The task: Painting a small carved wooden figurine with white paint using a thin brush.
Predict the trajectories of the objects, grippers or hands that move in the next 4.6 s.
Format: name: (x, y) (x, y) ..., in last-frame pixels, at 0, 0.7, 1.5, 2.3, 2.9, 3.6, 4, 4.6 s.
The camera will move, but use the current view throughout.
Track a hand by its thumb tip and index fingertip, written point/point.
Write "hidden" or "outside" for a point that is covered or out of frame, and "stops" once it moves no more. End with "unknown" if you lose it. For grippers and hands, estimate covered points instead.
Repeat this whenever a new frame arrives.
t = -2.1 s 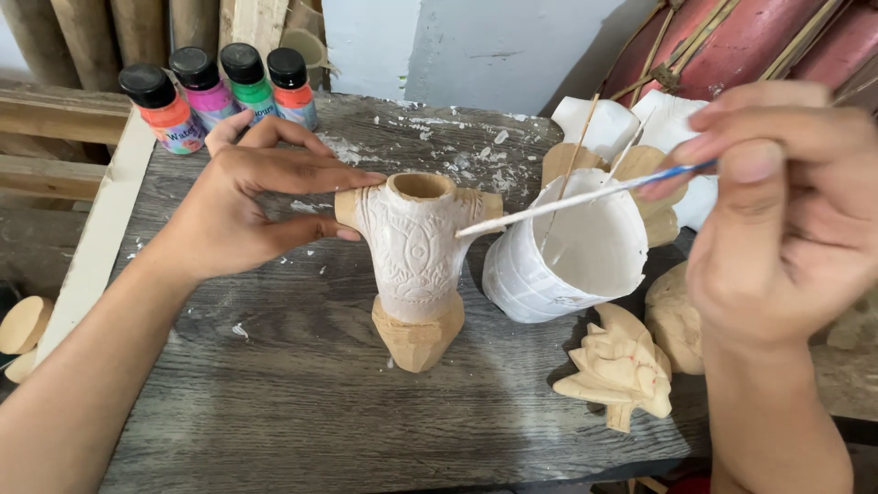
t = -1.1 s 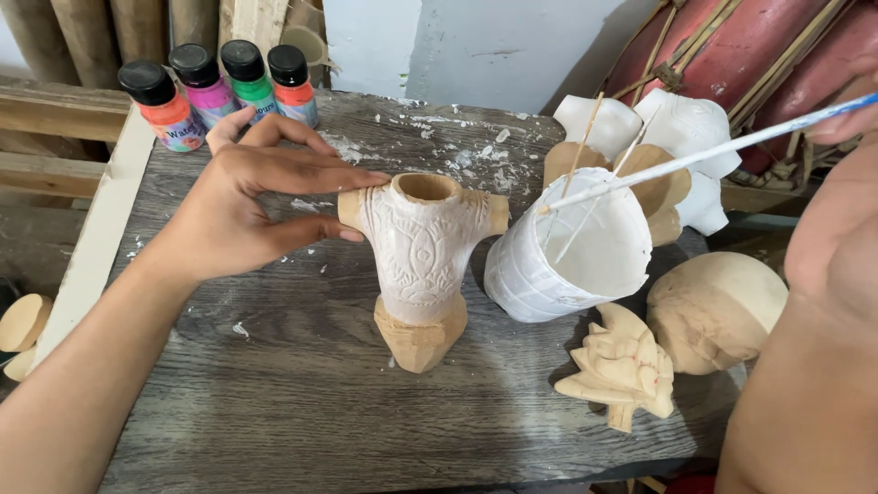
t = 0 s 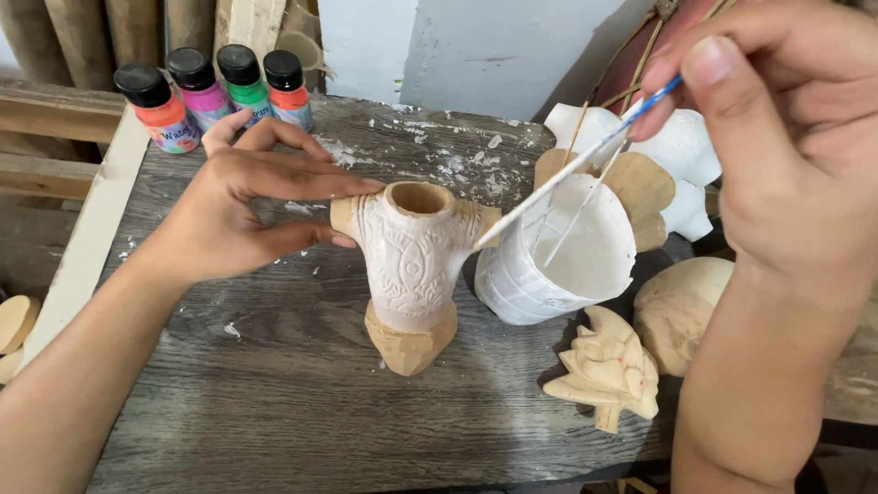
thin blue-handled paintbrush: (582, 161) (602, 154) (599, 139) (619, 134) (606, 128) (580, 134) (583, 154) (575, 138)
right hand: (710, 34)/(678, 65) (767, 38)/(713, 64) (753, 25)/(699, 56) (776, 16)/(720, 46) (766, 10)/(720, 38) (734, 18)/(687, 52) (755, 61)/(696, 90) (727, 39)/(685, 71)

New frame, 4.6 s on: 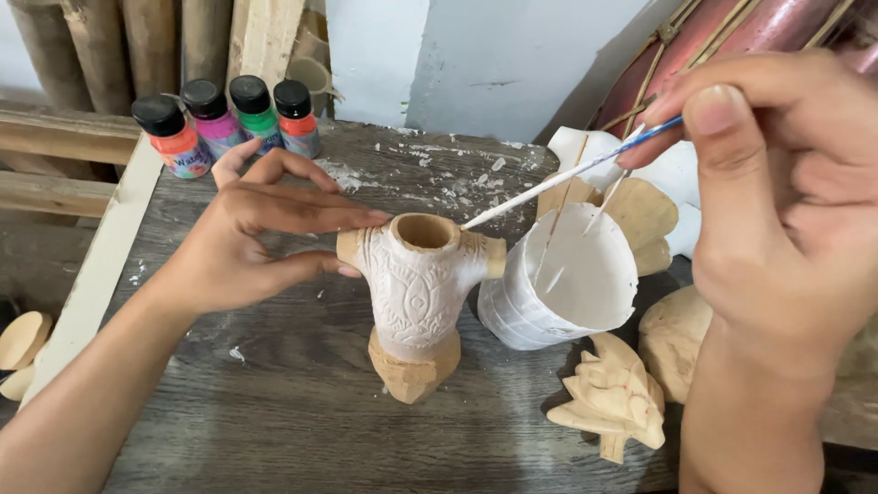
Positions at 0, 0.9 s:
right hand: (720, 82)/(681, 109) (718, 122)/(679, 138)

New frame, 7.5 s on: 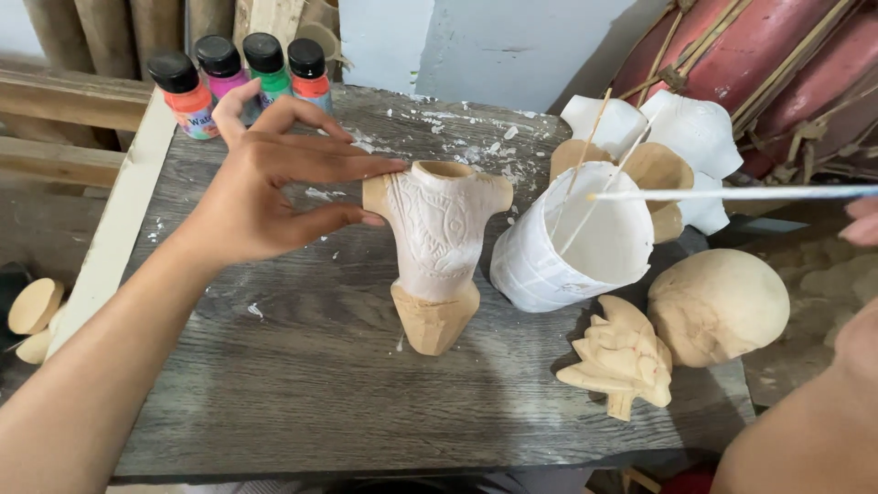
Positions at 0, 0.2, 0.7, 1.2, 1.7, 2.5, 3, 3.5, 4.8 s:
thin blue-handled paintbrush: hidden (690, 226) (618, 244) (601, 255) (670, 219) (706, 197) (710, 173) (574, 156) (581, 242)
left hand: (380, 220)/(395, 170) (383, 223)/(398, 173) (384, 231)/(397, 174) (387, 244)/(398, 181) (385, 245)/(403, 183) (381, 249)/(395, 181) (382, 254)/(393, 185) stops

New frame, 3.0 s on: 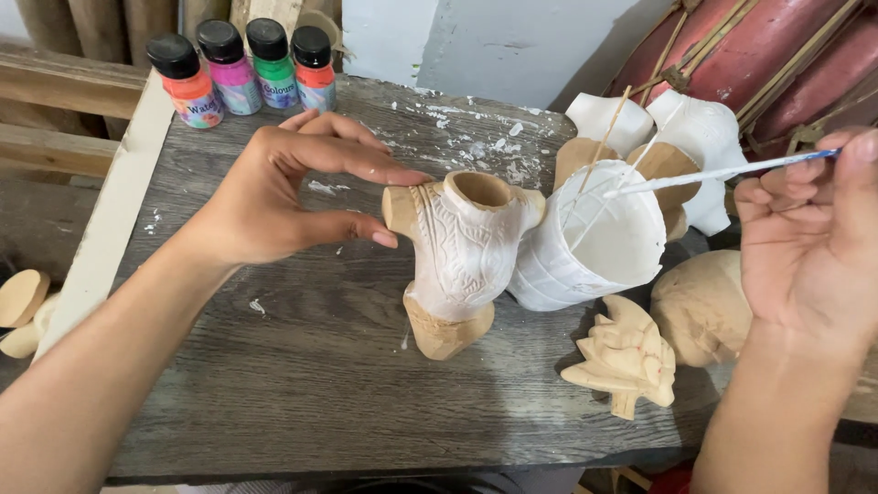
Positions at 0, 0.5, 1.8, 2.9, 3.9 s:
thin blue-handled paintbrush: (720, 173) (593, 154) (602, 239) (606, 249) (582, 254)
right hand: (863, 148)/(830, 155) (730, 105)/(703, 115) (740, 250)/(702, 237) (763, 254)/(715, 243) (752, 295)/(696, 281)

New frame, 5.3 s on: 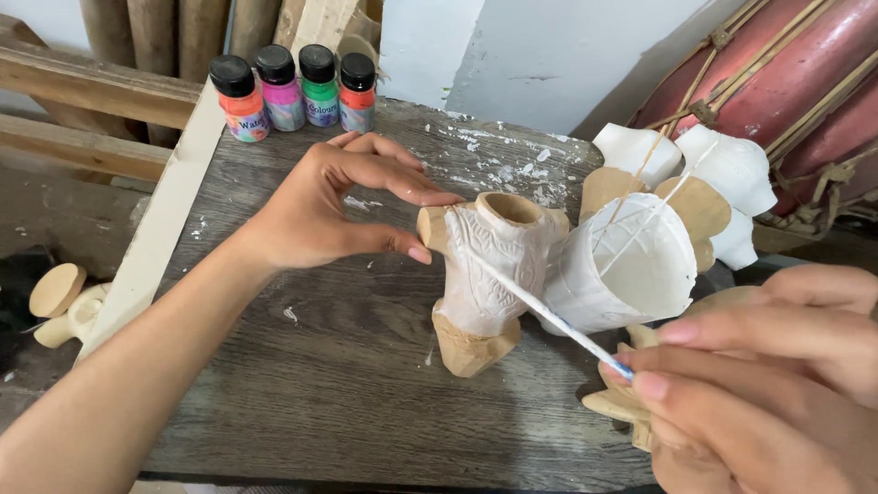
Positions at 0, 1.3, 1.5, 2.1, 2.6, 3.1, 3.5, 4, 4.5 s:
thin blue-handled paintbrush: (562, 325) (558, 299) (557, 308) (546, 306) (553, 318) (575, 338) (593, 353) (606, 352) (606, 337)
right hand: (662, 389)/(631, 364) (668, 370)/(660, 352) (670, 371)/(649, 356) (643, 361)/(635, 359) (669, 364)/(629, 360) (719, 407)/(655, 373) (743, 422)/(689, 389) (778, 412)/(710, 402) (765, 409)/(716, 367)

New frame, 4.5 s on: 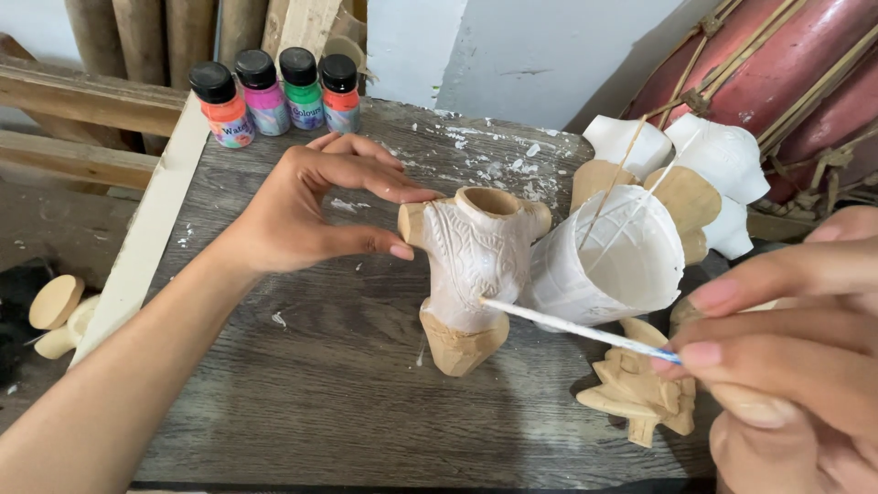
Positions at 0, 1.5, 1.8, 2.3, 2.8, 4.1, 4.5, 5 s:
thin blue-handled paintbrush: (590, 332) (621, 272) (621, 257) (713, 211) (747, 209) (628, 251) (625, 250) (617, 254)
left hand: (405, 260)/(420, 196) (402, 240)/(419, 184) (408, 237)/(423, 182) (403, 225)/(414, 180) (407, 216)/(421, 178) stops
right hand: (748, 401)/(700, 359) (695, 286)/(673, 278) (680, 254)/(680, 256) (845, 214)/(806, 203) outside/(851, 195) (651, 234)/(644, 231) (637, 240)/(650, 222) (622, 246)/(654, 236)

